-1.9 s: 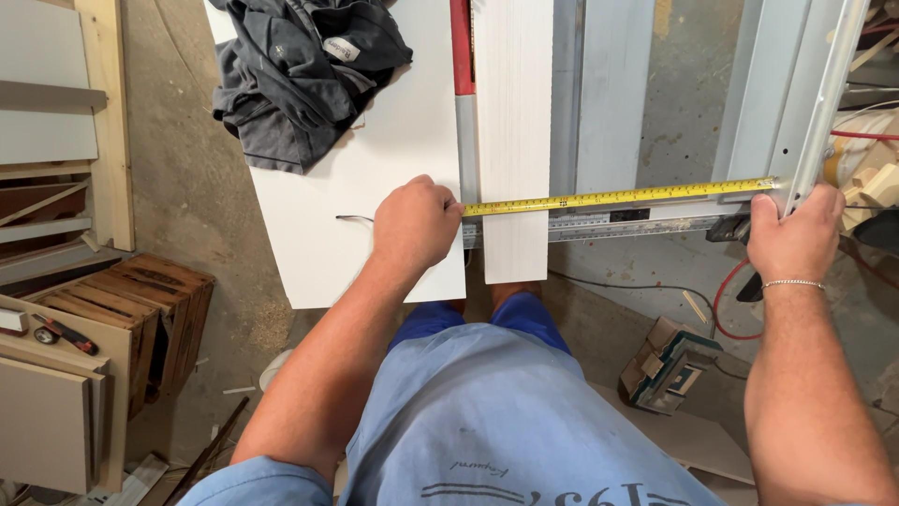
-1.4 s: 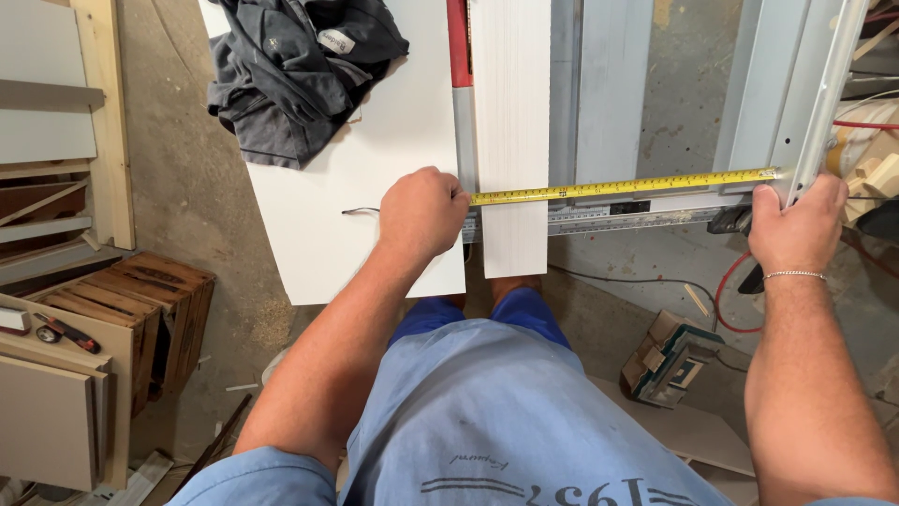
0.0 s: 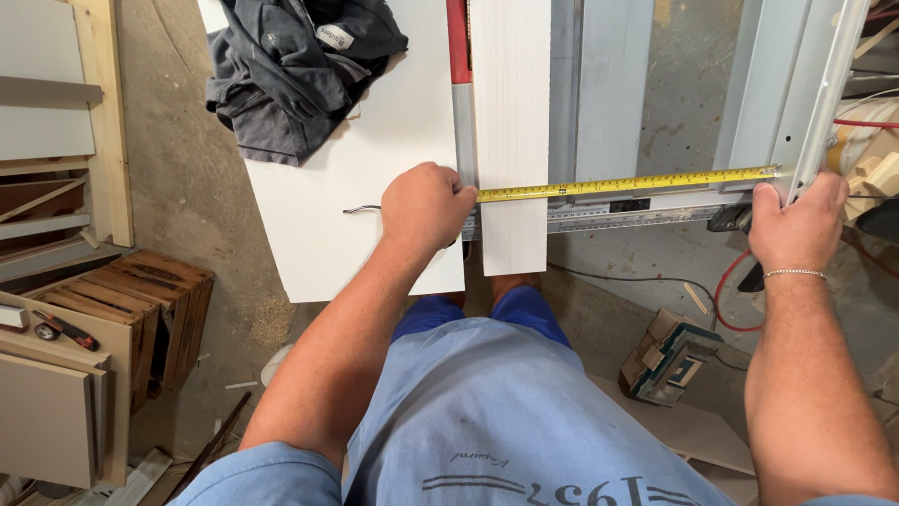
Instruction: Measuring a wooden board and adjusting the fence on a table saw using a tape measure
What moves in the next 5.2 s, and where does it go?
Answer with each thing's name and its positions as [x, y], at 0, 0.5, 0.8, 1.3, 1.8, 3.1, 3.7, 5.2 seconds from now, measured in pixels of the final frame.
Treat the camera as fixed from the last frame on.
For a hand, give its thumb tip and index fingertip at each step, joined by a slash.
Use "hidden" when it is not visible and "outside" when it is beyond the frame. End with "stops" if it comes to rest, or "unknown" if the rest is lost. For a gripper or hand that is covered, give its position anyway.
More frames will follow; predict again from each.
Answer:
yellow and black tape measure: [466, 204] [457, 223] [454, 227] [435, 229] [445, 216] outside outside outside
aluminium table saw fence: [823, 91] [822, 90] [822, 79] [821, 44] outside stops
left hand: [462, 193]/[443, 212] [465, 192]/[442, 214] [466, 189]/[445, 214] [462, 191]/[436, 215] [485, 176]/[478, 182] outside outside outside
right hand: [766, 187]/[806, 190] [764, 190]/[806, 188] [752, 192]/[803, 179] [753, 193]/[836, 149] [668, 126]/[637, 122] outside outside [770, 72]/outside

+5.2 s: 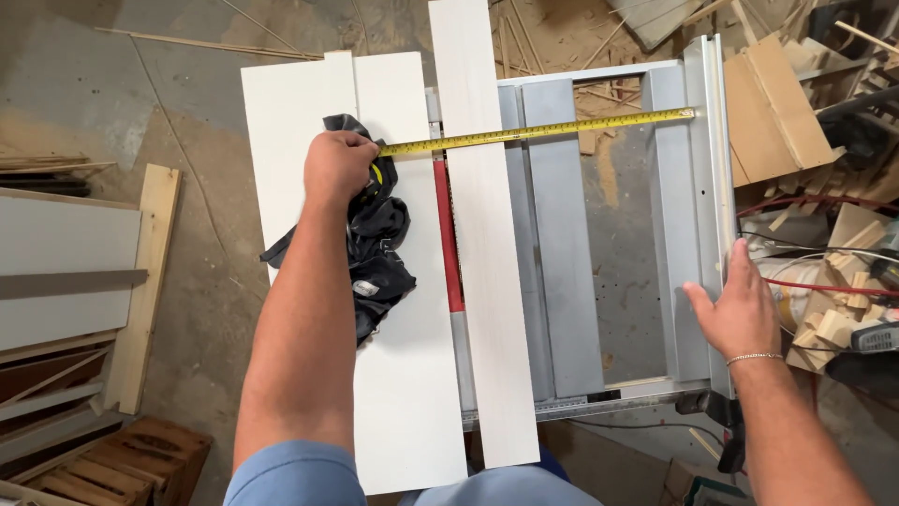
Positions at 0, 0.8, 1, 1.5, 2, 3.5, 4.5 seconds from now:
right hand: [689, 286]/[746, 241] [703, 284]/[745, 248] [706, 285]/[744, 250] [706, 285]/[744, 249] [706, 284]/[745, 249] [704, 285]/[743, 246] [706, 276]/[745, 243]

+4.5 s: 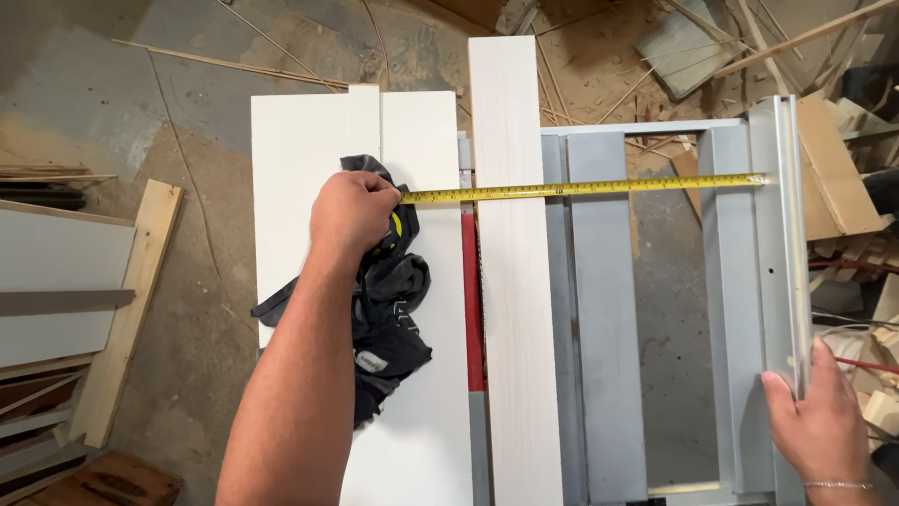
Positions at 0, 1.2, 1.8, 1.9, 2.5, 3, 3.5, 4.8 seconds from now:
yellow and black tape measure: [393, 224] [391, 221] [341, 422] [345, 474] outside outside outside outside
aluminium table saw fence: [787, 281] [785, 278] [789, 284] [787, 295] [776, 331] [784, 359] [787, 376] [802, 400]
left hand: [386, 199]/[398, 205] [388, 197]/[395, 205] [353, 373]/[353, 376] [359, 429]/[362, 427] [390, 501]/[385, 489] [402, 500]/[396, 488] outside/[403, 502] outside
right hand: [772, 377]/[818, 341] [770, 375]/[820, 339] [754, 374]/[815, 337] [771, 386]/[827, 351] [767, 504]/[800, 479] [766, 497]/[802, 479] [769, 493]/[809, 483] [769, 472]/[813, 493]

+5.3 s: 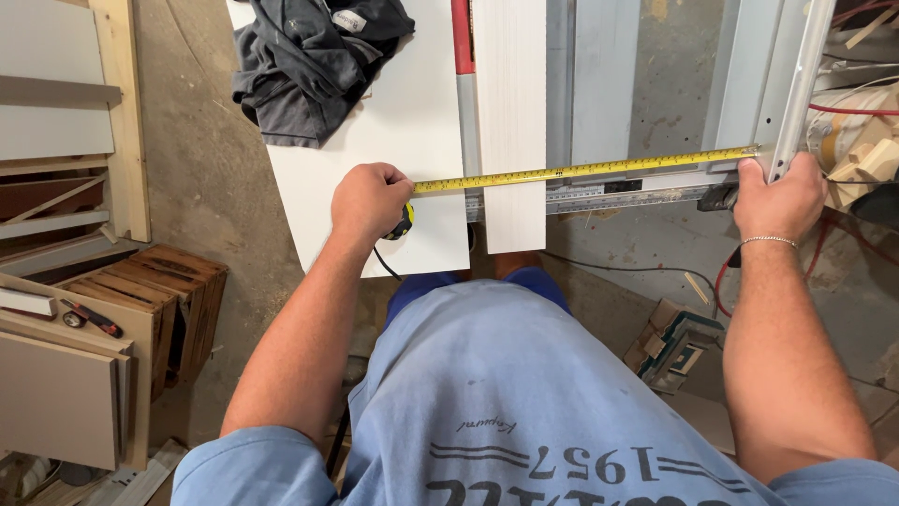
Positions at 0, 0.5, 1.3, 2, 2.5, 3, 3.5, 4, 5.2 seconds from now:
right hand: [748, 163]/[781, 171] [749, 162]/[781, 171] [749, 162]/[781, 171] [750, 162]/[784, 171] [752, 162]/[787, 170] [742, 164]/[802, 133] [649, 196]/[655, 181] [492, 222]/[499, 177] [499, 221]/[499, 174]

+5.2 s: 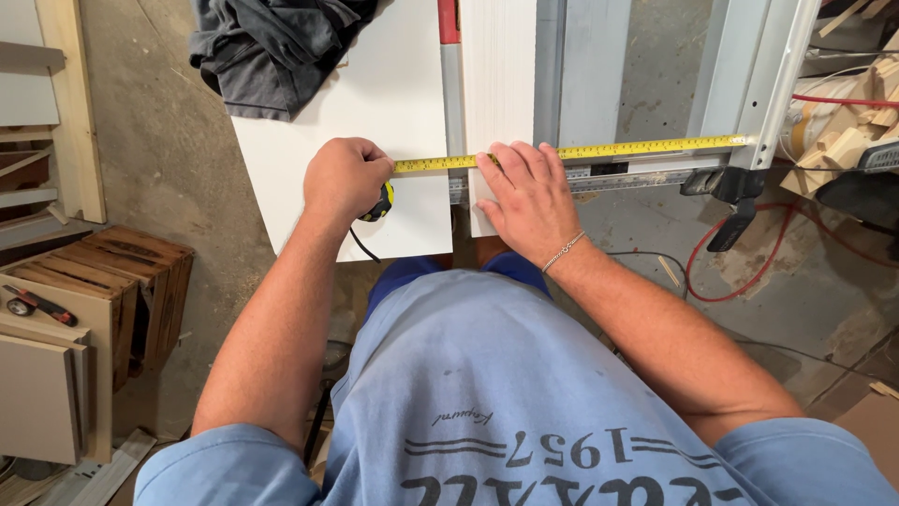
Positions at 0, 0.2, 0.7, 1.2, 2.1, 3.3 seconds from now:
right hand: [480, 205]/[480, 157] [480, 203]/[480, 158] [480, 203]/[481, 159] [480, 204]/[481, 158] [592, 140]/[620, 106] [495, 197]/[496, 156]

